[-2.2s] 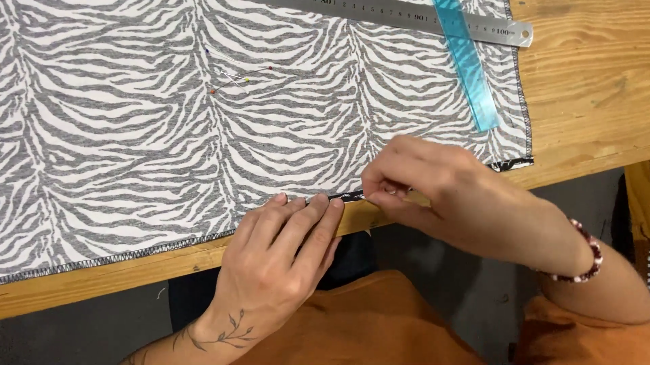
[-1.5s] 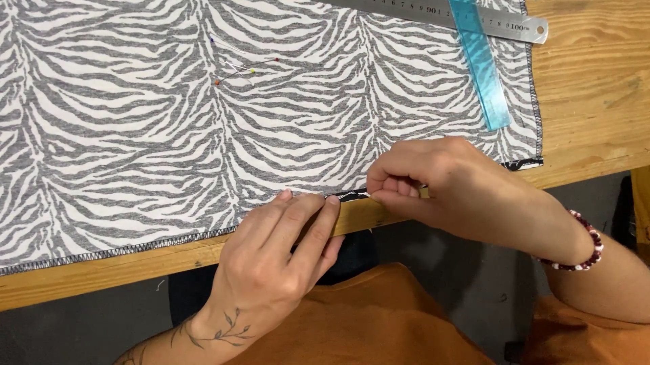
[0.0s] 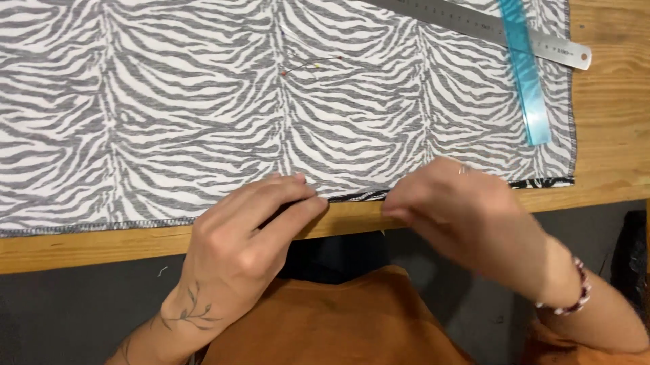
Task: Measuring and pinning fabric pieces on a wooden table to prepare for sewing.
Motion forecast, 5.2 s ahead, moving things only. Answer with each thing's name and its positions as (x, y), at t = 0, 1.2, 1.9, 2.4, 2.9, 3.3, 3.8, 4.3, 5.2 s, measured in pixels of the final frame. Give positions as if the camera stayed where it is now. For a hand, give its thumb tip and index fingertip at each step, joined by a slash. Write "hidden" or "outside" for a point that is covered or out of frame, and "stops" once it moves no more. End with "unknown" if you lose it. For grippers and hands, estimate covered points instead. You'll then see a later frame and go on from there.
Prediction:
translucent blue ruler: (520, 51) (520, 51) (520, 51) (520, 51) (520, 51) (527, 48) (461, 48) (282, 75) (271, 80)
zebra-print fabric: (284, 101) (271, 108) (269, 107) (259, 106) (255, 109) (256, 111) (252, 112) (244, 116) (241, 116)
left hand: (304, 202)/(317, 202) (281, 209)/(296, 205) (274, 211)/(285, 206) (262, 211)/(273, 209) (258, 214)/(273, 209) (257, 213)/(273, 211) (254, 213)/(268, 212) (253, 217)/(264, 215) (257, 220)/(261, 214)
right hand: (393, 216)/(388, 207) (364, 217)/(335, 206) (387, 203)/(309, 201) (378, 202)/(300, 203) (380, 206)/(319, 200) (510, 70)/(545, 31) (461, 34)/outside (277, 114)/(283, 81) (258, 135)/(261, 102)

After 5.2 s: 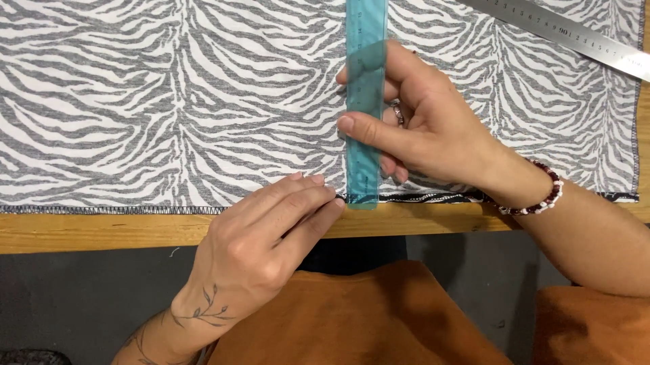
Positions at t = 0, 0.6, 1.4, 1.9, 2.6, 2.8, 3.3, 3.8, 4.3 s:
left hand: (330, 211)/(336, 205) (334, 208)/(332, 204) (330, 209)/(335, 201) (342, 182)/(345, 189) (319, 177)/(343, 195) (312, 181)/(344, 199) (337, 191)/(337, 199) stops
right hand: (339, 123)/(343, 88) (340, 127)/(334, 86) (341, 129)/(343, 93) (368, 120)/(342, 108) (347, 131)/(347, 105) stops

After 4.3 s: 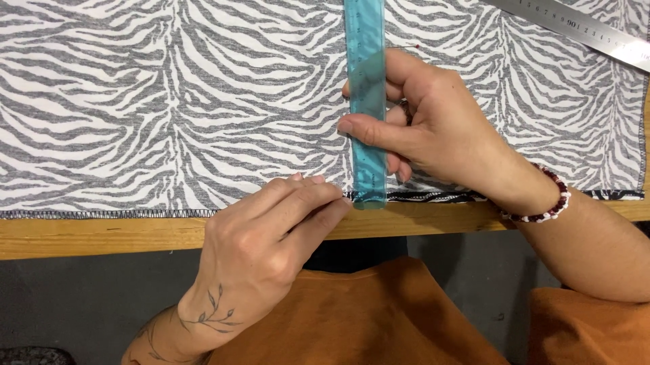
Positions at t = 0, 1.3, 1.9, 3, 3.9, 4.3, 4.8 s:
translucent blue ruler: (367, 69) outside stops
zebra-print fabric: (322, 103) (343, 98) (344, 97) (376, 94) (361, 97) (354, 92) (337, 89)
dark red-headed pin: (414, 46) (414, 46) (451, 80) hidden (438, 248) (429, 230) (382, 211)
left hand: (334, 196)/(341, 202) (328, 197)/(351, 205) (367, 224)/(354, 210) (377, 246)/(373, 205) (377, 233)/(383, 208) (368, 236)/(376, 205) (356, 231)/(358, 206)
right hand: (344, 130)/(351, 104) (462, 33)/(470, 15) (452, 79)/(465, 75) (487, 264)/(450, 238) (438, 240)/(424, 230) (434, 206)/(415, 208) (399, 212)/(390, 200)

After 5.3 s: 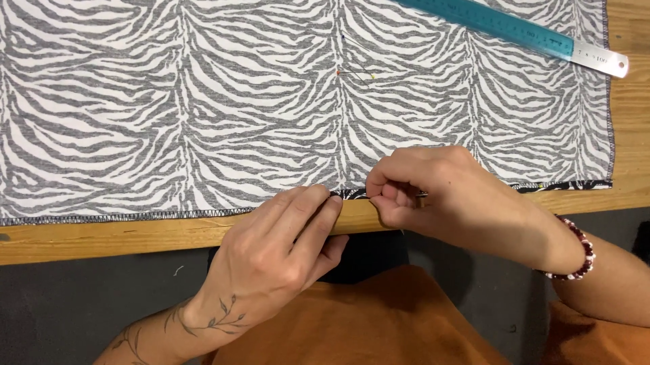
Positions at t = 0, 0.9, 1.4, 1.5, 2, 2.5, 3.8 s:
zebra-print fabric: (320, 101) (312, 101) (331, 99) (338, 97) (338, 97) (289, 93) (281, 97)
dark red-headed pin: (362, 198) (343, 195) hidden hidden hidden hidden hidden
left hand: (341, 223)/(332, 203) (340, 225)/(329, 199) (381, 253)/(362, 189) (387, 251)/(366, 187) (386, 251)/(392, 188) (301, 211)/(304, 185) (266, 193)/(271, 180)
right hand: (391, 201)/(385, 209) (352, 198)/(361, 181) (484, 133)/(478, 113) (467, 155)/(466, 107) (449, 170)/(451, 109) (446, 156)/(448, 120) (304, 232)/(308, 195)

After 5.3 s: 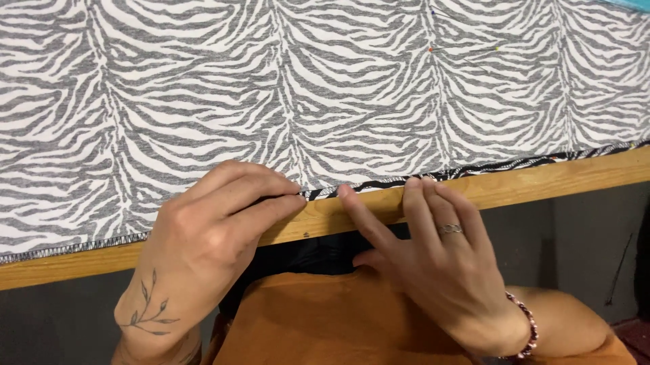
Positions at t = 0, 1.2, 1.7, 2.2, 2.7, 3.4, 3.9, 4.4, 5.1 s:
translucent blue ruler: (632, 4) hidden hidden (425, 37) (287, 58) (293, 63) (290, 54) (288, 53) (297, 13)
zebra-print fabric: (335, 96) (376, 87) (349, 87) (335, 93) (273, 106) (272, 107) (271, 99) stops
left hand: (280, 202)/(302, 200) (327, 233)/(314, 203) (318, 226)/(309, 198) (320, 232)/(309, 205) (293, 231)/(280, 212) (268, 214)/(272, 204) (262, 211)/(270, 200) (259, 204)/(269, 197) (258, 206)/(275, 200)
right hand: (342, 253)/(339, 190) (450, 206)/(433, 186) unknown

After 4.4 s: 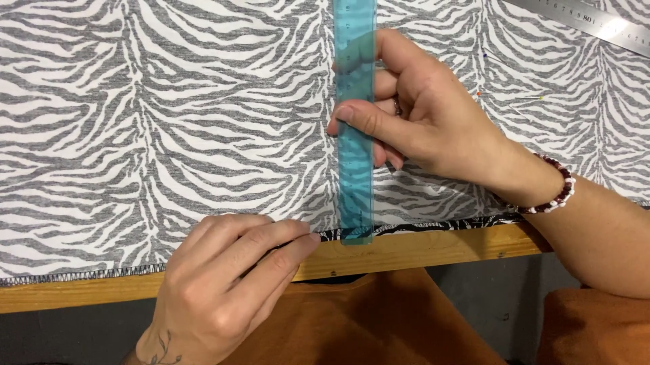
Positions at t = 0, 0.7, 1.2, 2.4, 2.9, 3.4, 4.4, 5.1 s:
translucent blue ruler: (355, 93) (365, 47) (450, 17) stops
zebra-print fabric: (320, 127) (322, 126) (330, 121) (326, 125) (322, 127) (320, 129) (338, 113) (385, 88)
orange-headed pin: (486, 95) (486, 95) (486, 95) (356, 255) (354, 247) (349, 245) hidden hidden
yellow-headed pin: (540, 98) (540, 98) (540, 98) (540, 98) (540, 98) (540, 98) hidden (526, 39)
left hand: (304, 246)/(313, 238) (303, 249)/(320, 242) (305, 246)/(326, 242) (298, 244)/(315, 245) (301, 244)/(311, 249) (310, 261)/(318, 247) (355, 260)/(345, 235) (391, 267)/(392, 229)
right hand: (344, 113)/(332, 76) (372, 41)/(346, 17) (493, 51)/(506, 42) (382, 254)/(369, 249) (373, 243)/(371, 244) (369, 230)/(372, 245) (535, 116)/(561, 87) (525, 36)/(538, 33)

